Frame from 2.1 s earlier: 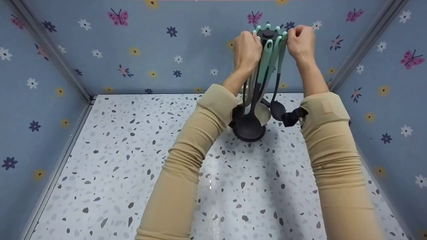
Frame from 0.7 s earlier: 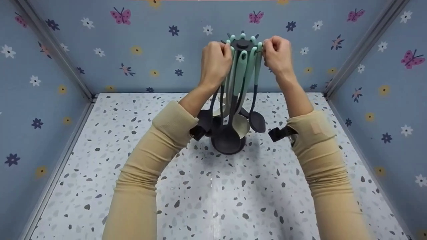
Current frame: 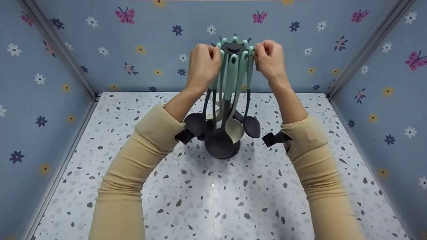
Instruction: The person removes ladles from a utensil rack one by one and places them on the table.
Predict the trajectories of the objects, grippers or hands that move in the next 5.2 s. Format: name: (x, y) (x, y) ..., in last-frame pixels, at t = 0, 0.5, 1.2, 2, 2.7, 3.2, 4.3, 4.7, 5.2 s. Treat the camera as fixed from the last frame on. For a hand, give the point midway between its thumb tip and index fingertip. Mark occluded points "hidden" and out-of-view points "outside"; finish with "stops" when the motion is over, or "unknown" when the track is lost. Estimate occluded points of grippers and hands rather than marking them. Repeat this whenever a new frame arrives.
black ladle with mint handle: (227, 103) (225, 104) (226, 104) (226, 105) (226, 105) (226, 105) (228, 105) (224, 107) (195, 114)
left hand: (210, 54) (210, 56) (214, 55) (214, 75) (218, 107) (220, 115) (222, 118) (217, 118) (193, 124)

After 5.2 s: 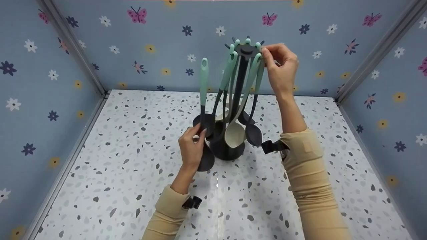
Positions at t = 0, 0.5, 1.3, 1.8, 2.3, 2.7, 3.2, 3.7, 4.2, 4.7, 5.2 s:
black ladle with mint handle: (203, 113) (189, 125) (194, 142) (197, 145) (197, 145) (197, 144) (196, 149) stops
left hand: (200, 123) (186, 133) (187, 147) (189, 149) (191, 148) (191, 148) (193, 139) (202, 121) (211, 105) stops

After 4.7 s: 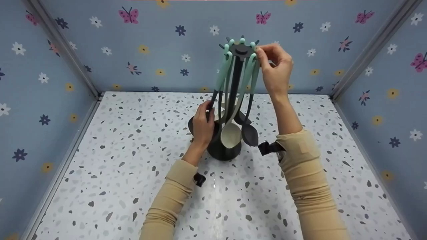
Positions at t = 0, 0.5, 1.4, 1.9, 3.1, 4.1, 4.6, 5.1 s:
black ladle with mint handle: (215, 94) (213, 95) (191, 103) (178, 117) (172, 143) (172, 147) stops
left hand: (208, 102) (206, 103) (186, 111) (173, 123) (165, 147) (168, 148) (171, 143) (186, 125)

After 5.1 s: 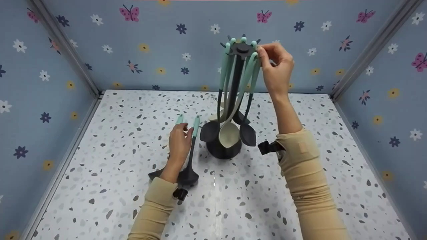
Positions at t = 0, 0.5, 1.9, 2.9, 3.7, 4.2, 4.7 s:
black ladle with mint handle: (220, 97) (220, 97) (219, 97) (196, 94) (162, 113) (154, 128) (152, 137)
left hand: (187, 123) (205, 113) (214, 107) (191, 104) (158, 121) (147, 134) (144, 142)

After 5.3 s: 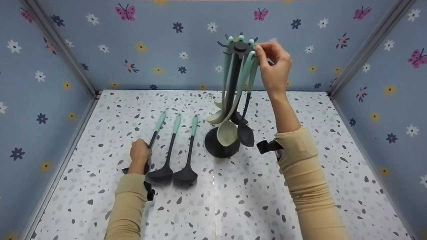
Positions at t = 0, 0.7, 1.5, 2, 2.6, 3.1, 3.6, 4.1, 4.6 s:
left hand: (144, 146) (142, 148) (148, 144) (162, 130) (193, 123) (213, 118) (226, 111) stops

